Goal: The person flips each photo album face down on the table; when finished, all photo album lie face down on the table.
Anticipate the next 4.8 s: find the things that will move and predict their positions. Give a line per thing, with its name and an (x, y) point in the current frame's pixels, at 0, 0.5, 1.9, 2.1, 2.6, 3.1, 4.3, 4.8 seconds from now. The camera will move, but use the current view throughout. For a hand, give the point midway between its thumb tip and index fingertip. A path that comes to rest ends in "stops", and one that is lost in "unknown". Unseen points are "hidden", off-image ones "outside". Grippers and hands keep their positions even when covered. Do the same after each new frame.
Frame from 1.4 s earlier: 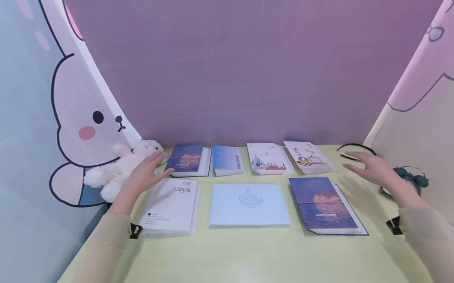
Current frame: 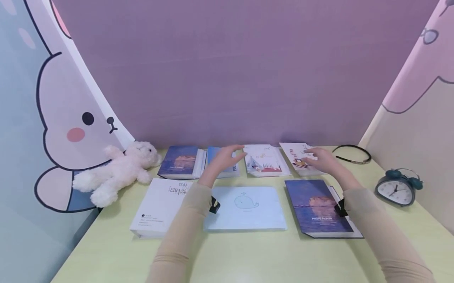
white and pink photo album with yellow cartoon illustration: (300, 158) (300, 158) (301, 155) (301, 155) (300, 156) (300, 156) (299, 146) (298, 145)
left hand: (245, 150) (266, 155) (291, 164) (291, 165) (290, 168) (291, 172) (291, 153) (291, 151)
right hand: (303, 155) (299, 158) (297, 171) (298, 169) (297, 170) (300, 170) (301, 154) (305, 148)

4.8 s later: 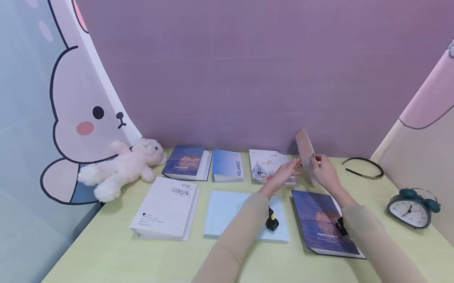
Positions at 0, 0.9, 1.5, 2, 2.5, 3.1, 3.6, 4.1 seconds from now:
white and pink photo album with yellow cartoon illustration: (306, 154) (312, 156) (317, 157) (320, 158) (318, 161) (316, 162) (316, 165) (318, 168)
left hand: (298, 159) (305, 163) (312, 174) (309, 177) (304, 180) stops
right hand: (313, 157) (317, 151) (325, 153) (335, 154) (341, 160) (338, 163) (341, 170) (342, 179)

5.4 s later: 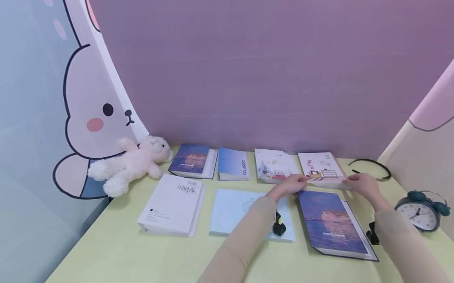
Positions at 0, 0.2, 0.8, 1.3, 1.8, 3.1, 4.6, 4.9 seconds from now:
left hand: (308, 182) (306, 180) (287, 165) (269, 161) (259, 163) (258, 174) (258, 169) (259, 162)
right hand: (346, 180) (345, 174) (323, 156) (295, 159) (282, 165) (276, 178) (278, 175) (277, 171)

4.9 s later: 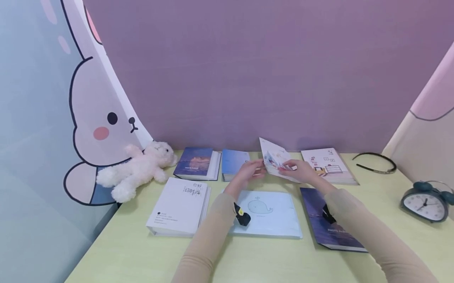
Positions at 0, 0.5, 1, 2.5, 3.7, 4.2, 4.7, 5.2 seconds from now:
left hand: (262, 162) (262, 156) (267, 152) (272, 155) (279, 168) (272, 171) (267, 176) (263, 177)
right hand: (280, 169) (278, 165) (278, 161) (286, 148) (295, 148) (297, 152) (294, 156) (297, 163)

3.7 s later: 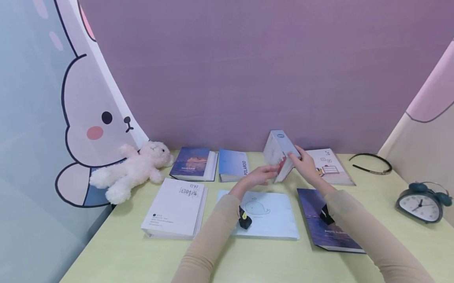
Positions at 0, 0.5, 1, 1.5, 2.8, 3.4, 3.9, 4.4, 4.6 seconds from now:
white photo album with red and blue winter illustration: (281, 155) (280, 158) (278, 161) (276, 164) stops
left hand: (277, 169) (269, 172) (264, 176) (261, 178) unknown
right hand: (292, 148) (295, 152) (291, 156) (294, 163) (288, 172) stops

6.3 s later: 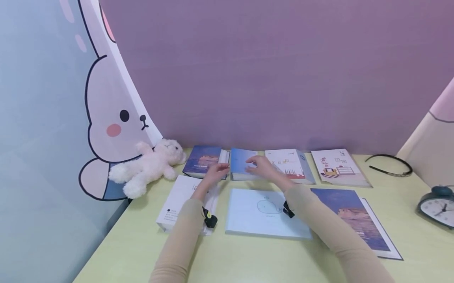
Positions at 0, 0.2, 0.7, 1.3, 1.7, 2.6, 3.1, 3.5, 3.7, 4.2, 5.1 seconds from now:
left hand: (228, 167) (229, 169) (229, 171) (229, 171) (228, 172) (229, 169) (227, 163) (225, 161) (225, 161) (227, 158) (231, 155)

